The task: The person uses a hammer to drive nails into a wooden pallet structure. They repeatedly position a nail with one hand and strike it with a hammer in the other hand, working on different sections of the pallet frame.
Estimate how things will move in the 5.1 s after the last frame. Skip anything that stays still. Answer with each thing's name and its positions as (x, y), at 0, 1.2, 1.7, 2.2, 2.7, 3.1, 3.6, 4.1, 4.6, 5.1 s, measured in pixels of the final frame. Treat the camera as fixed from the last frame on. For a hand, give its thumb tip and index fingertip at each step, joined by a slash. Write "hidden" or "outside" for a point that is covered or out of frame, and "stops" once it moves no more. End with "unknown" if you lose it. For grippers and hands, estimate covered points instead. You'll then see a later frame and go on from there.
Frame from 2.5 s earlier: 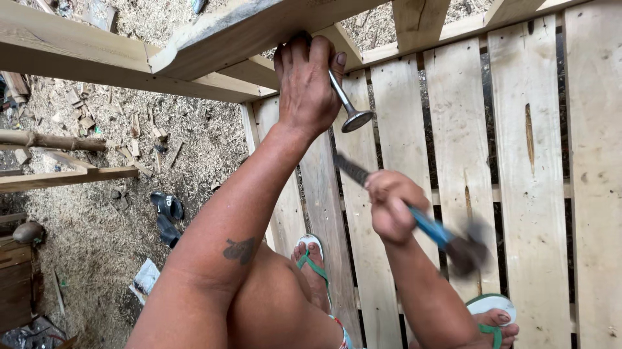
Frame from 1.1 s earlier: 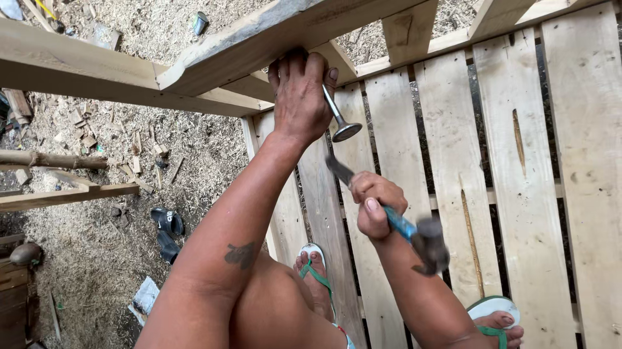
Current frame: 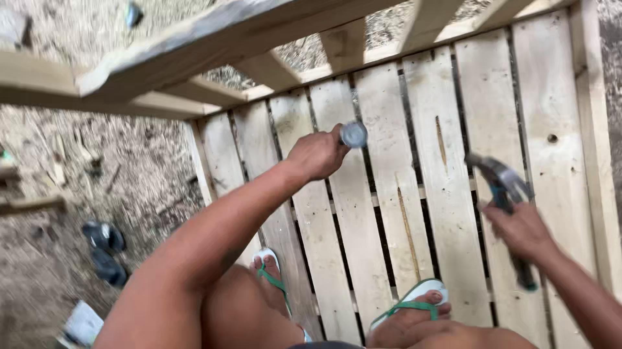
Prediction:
claw hammer with blue and black handle: (505, 208) (470, 228) (464, 104) (409, 106) (390, 64) (413, 148) (447, 177) (474, 180) (503, 236) (485, 192)
metal engine valve used as a nail punch: (345, 138) outside outside outside outside outside (534, 1) (517, 56) (475, 68) (521, 45)
left hand: (342, 150)/(334, 143) outside outside outside outside outside (513, 64)/(495, 64) (520, 78)/(497, 69) (467, 78)/(446, 59) (500, 68)/(478, 56)
right hand: (482, 203)/(488, 214) (467, 220)/(460, 207) (460, 98)/(452, 87) (405, 77)/(414, 72) (383, 53)/(379, 56) (411, 132)/(406, 133) (437, 174)/(446, 164) (469, 178)/(479, 166) (516, 251)/(512, 226) (496, 195)/(477, 184)

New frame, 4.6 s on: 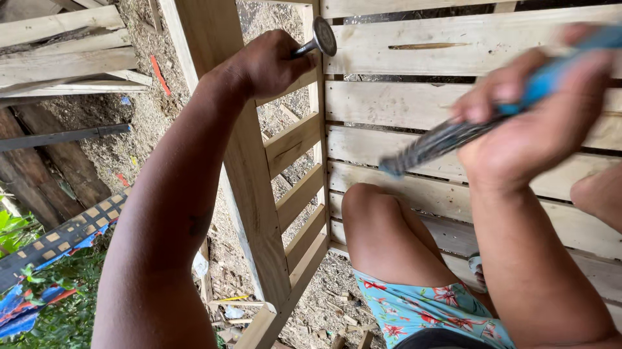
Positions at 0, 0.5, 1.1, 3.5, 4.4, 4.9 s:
claw hammer with blue and black handle: (539, 85) (454, 82) (469, 73) (462, 49) (432, 49) outside
metal engine valve used as a nail punch: (305, 48) (277, 17) (288, 36) hidden hidden hidden
left hand: (314, 60)/(291, 81) (299, 39)/(284, 63) (291, 54)/(281, 71) unknown
right hand: (581, 73)/(528, 61) (462, 71)/(439, 88) (498, 59)/(463, 78) outside/(431, 15) (428, 26)/(416, 44) outside

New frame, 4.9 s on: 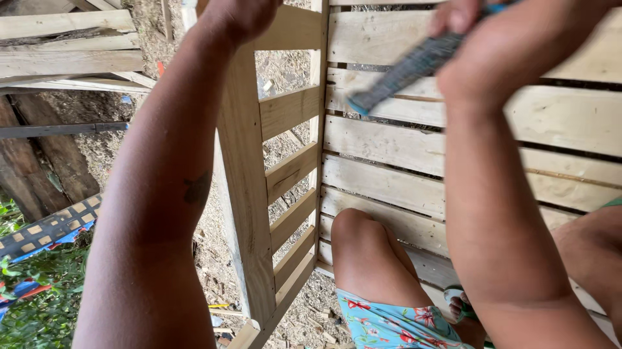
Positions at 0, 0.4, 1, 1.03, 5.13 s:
claw hammer with blue and black handle: (481, 17) (463, 52) (502, 92) (504, 89) (515, 88)
right hand: outside (453, 37)/(448, 52) (483, 90)/(486, 98) (484, 91)/(487, 98) (517, 81)/(497, 87)

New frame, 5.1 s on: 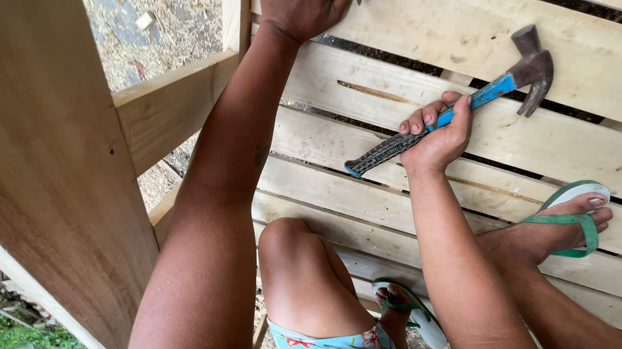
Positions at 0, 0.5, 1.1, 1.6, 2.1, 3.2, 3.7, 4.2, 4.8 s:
claw hammer with blue and black handle: (465, 107) (470, 113) (417, 92) (423, 94) (478, 84) (430, 84) (439, 80) (462, 98) (613, 155)
metal engine valve used as a nail punch: hidden hidden outside outside outside outside outside outside (296, 114)
right hand: (469, 100)/(446, 101) (474, 92)/(452, 94) (417, 84)/(398, 99) (424, 87)/(405, 103) (490, 74)/(457, 80) (439, 70)/(415, 85) (448, 68)/(420, 81) (425, 86)/(442, 104) (598, 162)/(607, 157)

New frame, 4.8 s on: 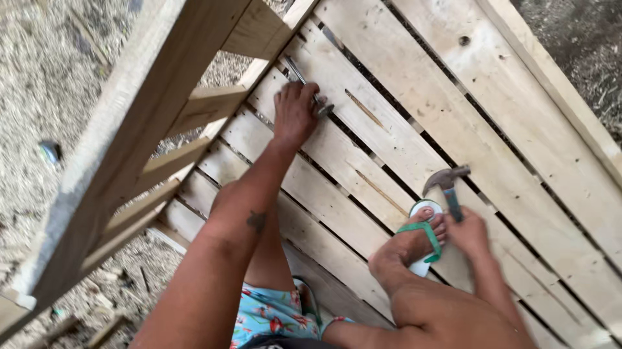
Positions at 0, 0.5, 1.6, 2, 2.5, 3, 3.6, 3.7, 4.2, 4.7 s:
claw hammer with blue and black handle: (457, 213) (517, 159) (465, 113) (466, 116) (465, 114) (467, 113) (450, 102) (437, 98) (418, 63) (411, 71)
metal engine valve used as a nail punch: (307, 87) (331, 87) outside outside outside outside outside outside outside outside
left hand: (322, 103)/(317, 91) (345, 108)/(343, 83) outside outside outside outside outside outside outside outside
right hand: (449, 214)/(453, 215) (497, 155)/(508, 157) (454, 114)/(468, 115) (455, 114)/(469, 115) (456, 112)/(469, 113) (455, 113)/(467, 112) (461, 98)/(441, 105) (443, 92)/(424, 101) (423, 62)/(401, 74) (419, 54)/(401, 69)

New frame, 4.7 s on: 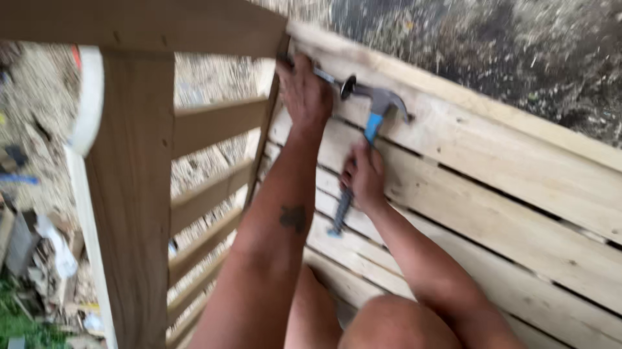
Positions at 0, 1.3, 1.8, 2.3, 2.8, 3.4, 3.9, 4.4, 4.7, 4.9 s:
claw hammer with blue and black handle: (363, 150) (360, 136) (396, 166) (395, 164) (393, 165) (392, 169) (516, 320) (389, 174) (410, 173) (403, 175)
metal engine valve used as a nail punch: (325, 76) (319, 53) (258, 87) (192, 93) (196, 95) (198, 93) (192, 70) (180, 58) (193, 69) (194, 71)
left hand: (317, 61)/(306, 44) (312, 44)/(304, 41) (276, 62)/(254, 67) (196, 49)/(185, 62) (197, 50)/(186, 65) (185, 39)/(180, 53) (167, 18)/(169, 32) (171, 30)/(164, 41) (174, 31)/(171, 44) (172, 25)/(165, 37)
right hand: (364, 134)/(354, 149) (371, 129)/(356, 143) (389, 161)/(384, 175) (390, 158)/(386, 171) (388, 159)/(386, 174) (381, 166)/(380, 178) (436, 295)/(442, 279) (342, 183)/(352, 198) (370, 176)/(378, 191) (362, 177)/(369, 193)

